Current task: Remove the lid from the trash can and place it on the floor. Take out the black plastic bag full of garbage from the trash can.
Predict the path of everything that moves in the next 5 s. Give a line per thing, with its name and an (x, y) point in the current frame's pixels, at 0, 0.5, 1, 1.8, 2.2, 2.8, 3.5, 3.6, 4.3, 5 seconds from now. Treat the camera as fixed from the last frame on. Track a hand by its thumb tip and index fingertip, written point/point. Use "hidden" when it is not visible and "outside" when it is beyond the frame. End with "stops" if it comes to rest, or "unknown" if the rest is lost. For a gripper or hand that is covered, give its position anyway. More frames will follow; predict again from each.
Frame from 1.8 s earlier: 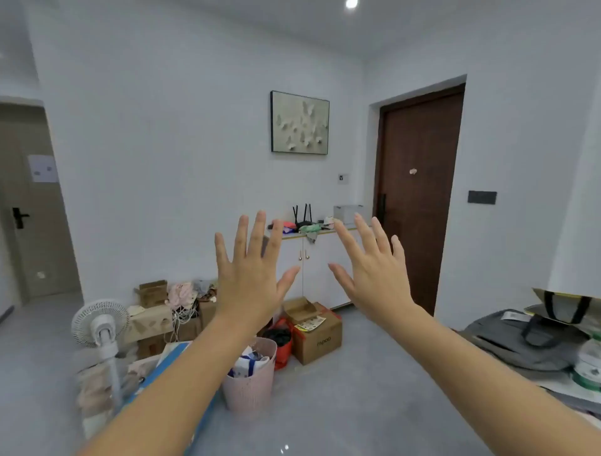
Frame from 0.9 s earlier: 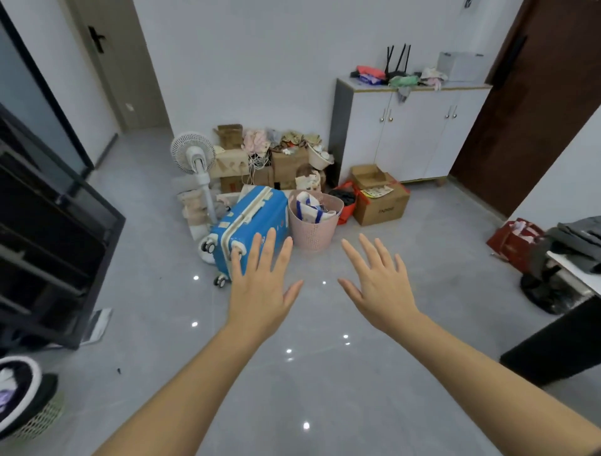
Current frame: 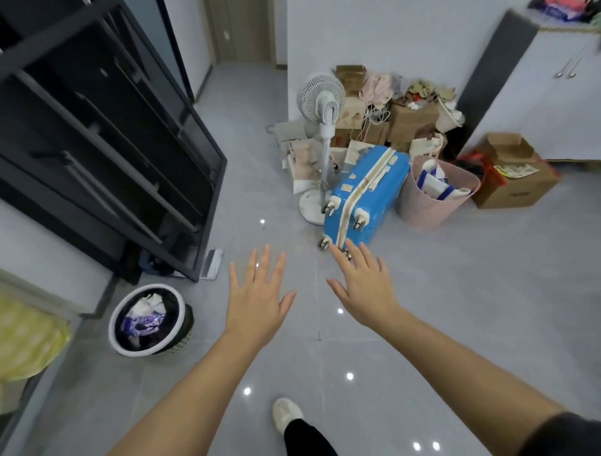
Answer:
white ring-shaped trash can lid: (146, 320) (146, 320) (146, 320) (143, 321) (138, 313) (222, 315) (234, 322) (235, 321) (228, 323) (228, 323)
left hand: (292, 290)/(278, 260) (162, 304)/(154, 286) (134, 340)/(127, 326) (110, 341)/(106, 329) (106, 331)/(104, 323) (191, 320)/(191, 319) (211, 334)/(210, 328) (212, 333)/(209, 327) (178, 339)/(179, 334) (138, 346)/(138, 349)
right hand: (329, 276)/(334, 243) (192, 286)/(198, 262) (159, 323)/(163, 305) (174, 311)/(175, 304) (173, 304)/(174, 292) (248, 316)/(255, 315) (254, 326)/(256, 326) (254, 326)/(260, 324) (188, 319)/(187, 320) (172, 314)/(170, 315)

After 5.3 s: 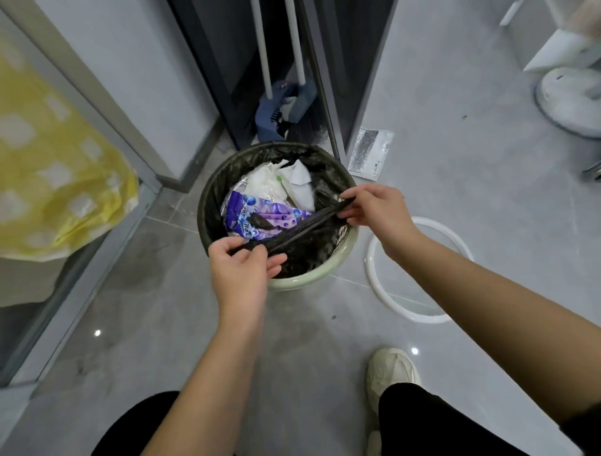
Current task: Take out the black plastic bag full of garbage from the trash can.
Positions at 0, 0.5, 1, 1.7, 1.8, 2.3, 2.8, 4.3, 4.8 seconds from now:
left hand: (255, 248)/(245, 240) (261, 254)/(252, 245) (187, 208)/(186, 201) (181, 167)/(176, 153) (179, 159)/(173, 144) (176, 190)/(171, 188) (207, 181)/(221, 188) (212, 187)/(196, 178) (205, 223)/(199, 223)
right hand: (357, 200)/(342, 197) (344, 188)/(347, 188) (378, 172)/(382, 175) (373, 143)/(364, 127) (368, 137)/(356, 114) (368, 155)/(375, 159) (303, 163)/(293, 176) (246, 158)/(242, 188) (242, 83)/(257, 127)

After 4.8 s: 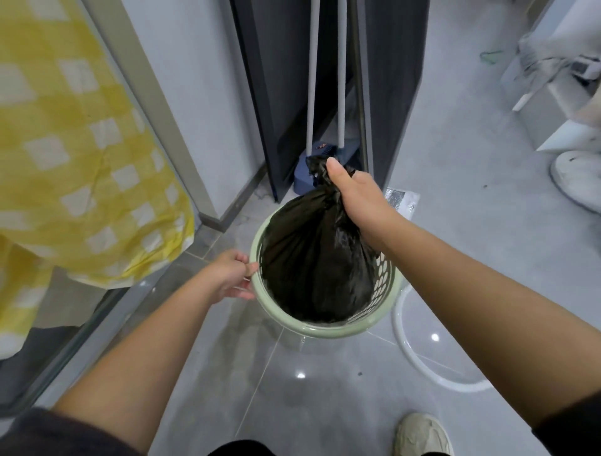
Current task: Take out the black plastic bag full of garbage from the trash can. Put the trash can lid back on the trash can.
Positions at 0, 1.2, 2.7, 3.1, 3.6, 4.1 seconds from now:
white ring-shaped trash can lid: (451, 334) (429, 354) (462, 284) (396, 251) (338, 251) (298, 262)
black plastic garbage bag: (317, 254) (539, 335) (522, 346) (509, 325) (488, 330) (409, 340)
left hand: (257, 265)/(253, 266) (463, 298)/(467, 317) (438, 270)/(429, 262) (375, 223)/(370, 229) (277, 232)/(278, 236) (230, 254)/(232, 277)
right hand: (325, 157)/(328, 191) outside/(565, 267) (550, 273)/(530, 303) (554, 243)/(550, 268) (500, 251)/(498, 274) (388, 268)/(396, 284)

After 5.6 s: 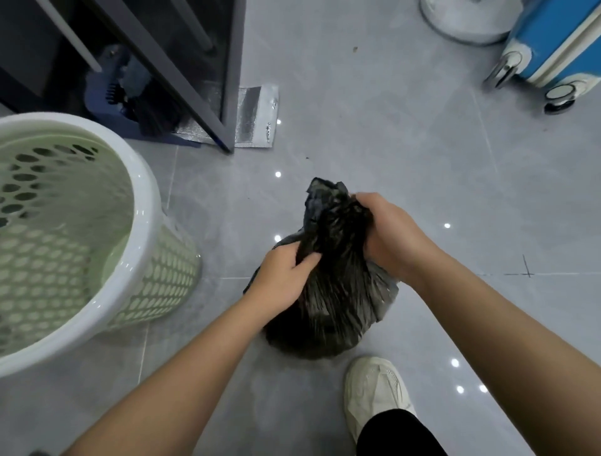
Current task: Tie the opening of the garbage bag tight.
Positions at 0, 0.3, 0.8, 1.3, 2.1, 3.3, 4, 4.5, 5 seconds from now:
black plastic garbage bag: (324, 287) (321, 286) (312, 285) (301, 287) (304, 292) (270, 303) (289, 322) (290, 332) (307, 343)
left hand: (319, 250)/(324, 261) (299, 246)/(307, 251) (319, 225)/(310, 206) (310, 205)/(307, 218) (305, 240)/(311, 231) (316, 220)/(310, 215) (297, 229)/(275, 201) (313, 234)/(316, 239) (270, 273)/(325, 245)
right hand: (348, 199)/(330, 212) (364, 222)/(377, 188) (337, 217)/(323, 217) (311, 259)/(314, 257) (327, 250)/(328, 204) (252, 290)/(260, 246) (281, 270)/(275, 256) (258, 281)/(270, 254) (278, 294)/(286, 295)

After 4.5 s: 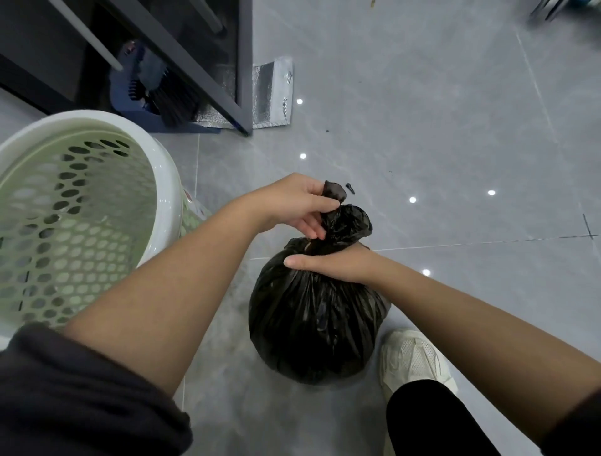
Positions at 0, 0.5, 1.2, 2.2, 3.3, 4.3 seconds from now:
black plastic garbage bag: (317, 306) (336, 316) (329, 273) (311, 270) (301, 268) (302, 269)
left hand: (334, 206)/(338, 212) (294, 248)/(347, 216) (313, 225)/(293, 248) (285, 223)/(265, 246) (272, 220)/(268, 253) (271, 221)/(265, 253)
right hand: (282, 257)/(293, 231) (303, 269)/(312, 270) (307, 235)/(331, 224) (287, 261)/(315, 245) (286, 248)/(311, 241) (291, 248)/(312, 245)

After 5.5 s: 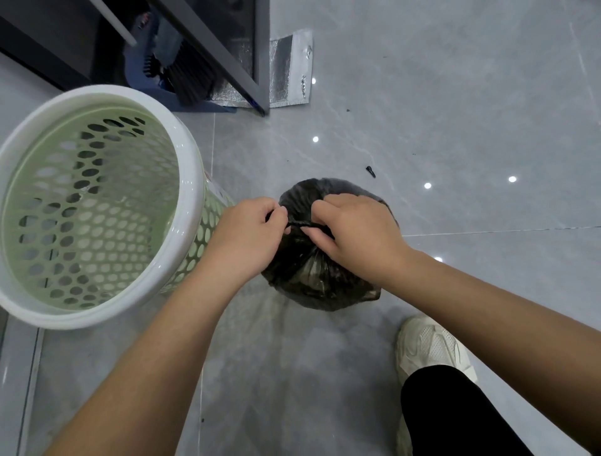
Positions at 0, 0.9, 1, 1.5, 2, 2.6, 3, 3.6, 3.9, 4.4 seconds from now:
black plastic garbage bag: (324, 249) (336, 253) (337, 259) (329, 251) (328, 249) (312, 255) (324, 240) (330, 245) (331, 247) (337, 247)
left hand: (281, 204)/(278, 234) (288, 206)/(282, 237) (288, 208)/(281, 239) (280, 208)/(281, 238) (281, 207)/(281, 241) (279, 204)/(279, 234) (279, 208)/(280, 241) (314, 245)/(304, 256) (315, 258)/(307, 267) (281, 229)/(294, 243)
right hand: (305, 226)/(324, 227) (309, 223)/(319, 217) (306, 224)/(320, 223) (300, 218)/(310, 214) (304, 217)/(310, 212) (308, 218)/(312, 211) (304, 214)/(305, 209) (326, 216)/(316, 220) (319, 217)/(311, 218) (346, 237)/(329, 239)

